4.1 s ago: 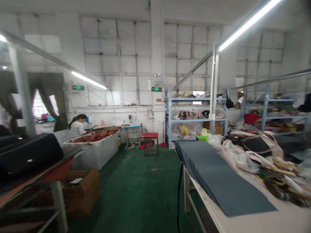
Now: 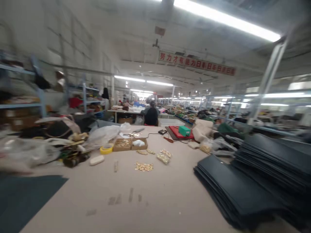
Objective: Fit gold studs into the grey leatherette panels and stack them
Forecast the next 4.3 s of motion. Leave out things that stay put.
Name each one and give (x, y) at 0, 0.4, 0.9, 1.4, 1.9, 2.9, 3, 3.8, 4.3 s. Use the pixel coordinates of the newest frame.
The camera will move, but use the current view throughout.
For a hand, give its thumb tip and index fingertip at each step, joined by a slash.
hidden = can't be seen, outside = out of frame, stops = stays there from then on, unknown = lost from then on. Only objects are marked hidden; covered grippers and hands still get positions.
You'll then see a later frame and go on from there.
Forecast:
red mobile phone: hidden hidden hidden (31, 201) (94, 163) (95, 166) stops

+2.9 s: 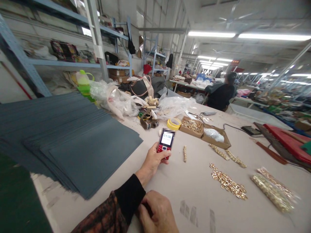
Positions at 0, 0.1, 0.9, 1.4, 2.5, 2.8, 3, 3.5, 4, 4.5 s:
right hand: (143, 207)/(138, 210) (144, 208)/(138, 210) (143, 208)/(138, 210) (143, 209)/(137, 209) (147, 210)/(139, 209) (148, 210)/(139, 209) (149, 212)/(139, 209) (150, 216)/(139, 209) (150, 218)/(138, 210) (151, 218)/(138, 210)

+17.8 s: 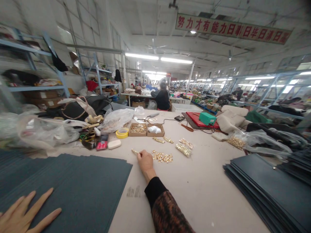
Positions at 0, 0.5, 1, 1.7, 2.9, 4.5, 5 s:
strip of gold studs: (135, 153) (146, 171) outside outside outside outside outside
grey leatherette panel: (90, 197) (90, 197) (90, 197) (90, 197) outside (133, 225) (137, 226)
right hand: (141, 155)/(140, 155) (137, 173)/(137, 179) outside outside outside (119, 214)/(118, 218) (158, 164)/(156, 167)

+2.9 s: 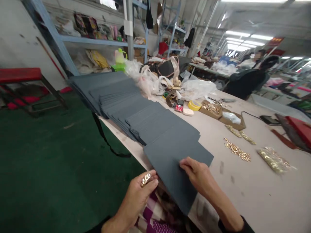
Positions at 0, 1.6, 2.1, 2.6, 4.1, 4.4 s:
strip of gold studs: (146, 179) (184, 198) (187, 200) (189, 203) (184, 201) (196, 203)
grey leatherette panel: (179, 167) (199, 175) (202, 178) (204, 180) (200, 179) (209, 178)
single gold stud: hidden hidden hidden (253, 153) (191, 176) (203, 182)
left hand: (159, 178)/(159, 174) (172, 185)/(191, 176) unknown
right hand: (182, 165)/(180, 168) (205, 164)/(201, 165) (240, 152)/(234, 153) (241, 144)/(236, 149) (195, 175)/(201, 175) (228, 184)/(234, 169)

